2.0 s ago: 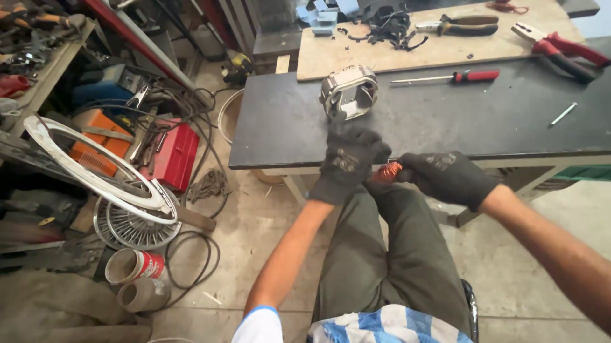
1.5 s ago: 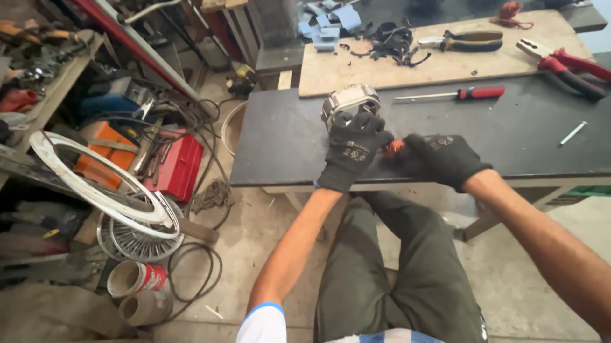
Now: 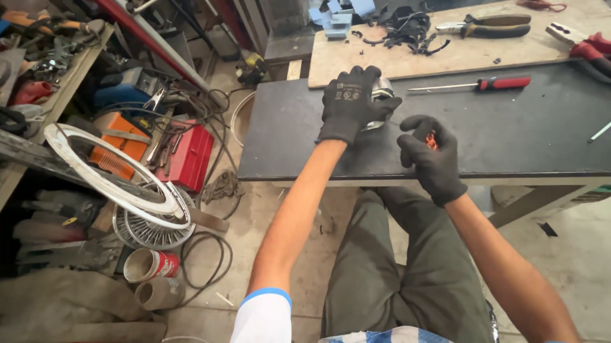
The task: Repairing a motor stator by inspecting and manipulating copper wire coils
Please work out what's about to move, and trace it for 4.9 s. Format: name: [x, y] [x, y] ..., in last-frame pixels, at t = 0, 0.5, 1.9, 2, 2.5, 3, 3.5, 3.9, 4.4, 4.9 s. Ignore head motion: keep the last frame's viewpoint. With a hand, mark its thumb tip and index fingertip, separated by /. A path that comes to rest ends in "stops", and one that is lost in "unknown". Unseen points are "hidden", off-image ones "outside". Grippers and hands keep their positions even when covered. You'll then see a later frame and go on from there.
metal motor stator: [374, 100] [375, 100] [377, 95] [377, 92] [368, 113] [370, 105] [365, 110] [371, 113] [365, 107] [371, 113]
copper wire bundle: [432, 142] [428, 182] [425, 202] [429, 196] [458, 174] [414, 146] [407, 149] [442, 183] hidden hidden
left hand: [398, 103]/[376, 73] [400, 97]/[372, 71] [398, 89]/[369, 65] [398, 88]/[368, 65] [390, 94]/[370, 81] [383, 78]/[389, 83] [380, 83]/[386, 93] [390, 85]/[359, 101] [381, 77]/[382, 96] [385, 80]/[389, 95]
right hand: [406, 142]/[410, 135] [403, 176]/[417, 181] [401, 200]/[419, 162] [407, 194]/[429, 151] [447, 161]/[457, 141] [398, 148]/[391, 139] [396, 152]/[390, 131] [424, 186]/[418, 165] [379, 300]/[370, 262] [305, 254]/[296, 242]

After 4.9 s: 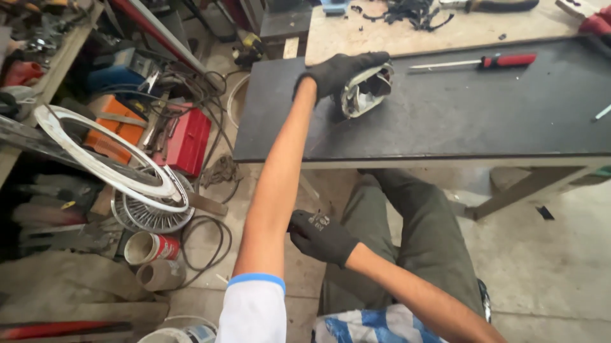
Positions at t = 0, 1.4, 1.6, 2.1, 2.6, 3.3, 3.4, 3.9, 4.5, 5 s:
left hand: [380, 54]/[383, 72] [382, 52]/[380, 74] [381, 55]/[367, 66] [384, 53]/[361, 42] [375, 54]/[382, 66] [377, 50]/[365, 66] [378, 51]/[369, 69] [377, 52]/[372, 69] [376, 49]/[363, 63] [373, 45]/[370, 53]
right hand: [295, 232]/[286, 221] [311, 231]/[297, 215] [312, 234]/[297, 217] [311, 235]/[296, 213] [308, 235]/[294, 213] [308, 327]/[291, 304] [305, 327]/[291, 309] [278, 301]/[281, 295] [283, 297]/[285, 290] [307, 273]/[290, 237]

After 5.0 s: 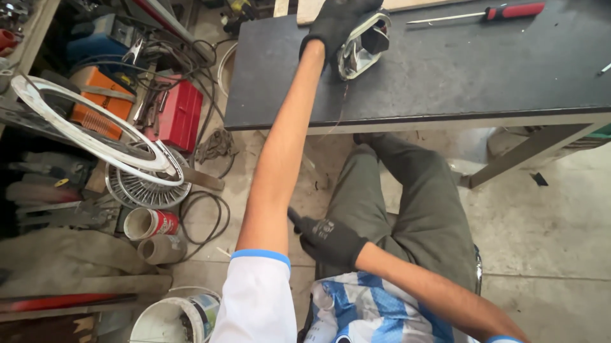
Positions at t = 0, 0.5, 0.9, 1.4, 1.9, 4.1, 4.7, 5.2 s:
copper wire bundle: hidden hidden [457, 253] [465, 259] hidden hidden [512, 273] [461, 230]
left hand: [373, 2]/[370, 13] [367, 3]/[356, 18] [356, 1]/[350, 16] [350, 1]/outside outside/[342, 7] [491, 146]/[517, 94] [481, 278]/[500, 250] [453, 265]/[439, 230]
right hand: [307, 243]/[290, 208] [331, 260]/[309, 234] [435, 252]/[434, 225] [447, 254]/[442, 226] [427, 307]/[414, 277] outside [553, 244]/[539, 206] [486, 220]/[493, 194]

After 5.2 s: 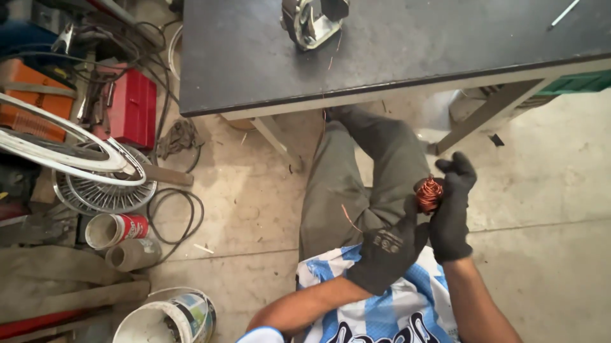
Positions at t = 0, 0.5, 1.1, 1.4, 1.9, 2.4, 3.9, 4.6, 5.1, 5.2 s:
metal motor stator: [315, 17] [315, 17] [315, 17] [315, 17] [315, 17] [315, 17] [315, 17] [325, 16] [326, 7] [327, 7]
copper wire bundle: [429, 193] [422, 194] [401, 229] [410, 201] [406, 229] [390, 171] [357, 43] [387, 43] [391, 61] [382, 69]
left hand: [425, 227]/[409, 196] [405, 218]/[401, 223] [395, 213]/[406, 210] [391, 209]/[393, 199] [389, 202]/[396, 196] [375, 147]/[380, 141] [359, 43]/[353, 16] [350, 2]/outside outside outside
right hand: [451, 180]/[455, 156] [419, 207]/[424, 179] [414, 237]/[405, 212] [422, 215]/[428, 197] [433, 236]/[432, 219] [416, 178]/[414, 160] [359, 52]/[367, 47] [366, 51]/[375, 36] [375, 44]/[373, 62] [365, 53]/[368, 68]

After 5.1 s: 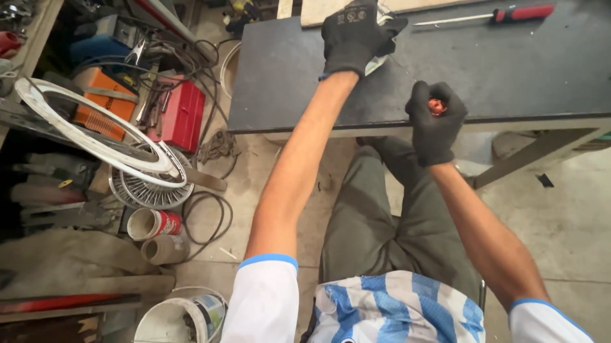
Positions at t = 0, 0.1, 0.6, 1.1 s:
metal motor stator: [372, 42] [373, 42] [367, 60] [364, 52]
copper wire bundle: [436, 107] [427, 112] [419, 90] [390, 77]
left hand: [397, 32]/[371, 28] [395, 36]/[374, 30] [386, 25]/[382, 38] [386, 22]/[359, 23]
right hand: [421, 89]/[417, 105] [410, 96]/[411, 110] [414, 92]/[412, 82] [379, 73]/[383, 64]

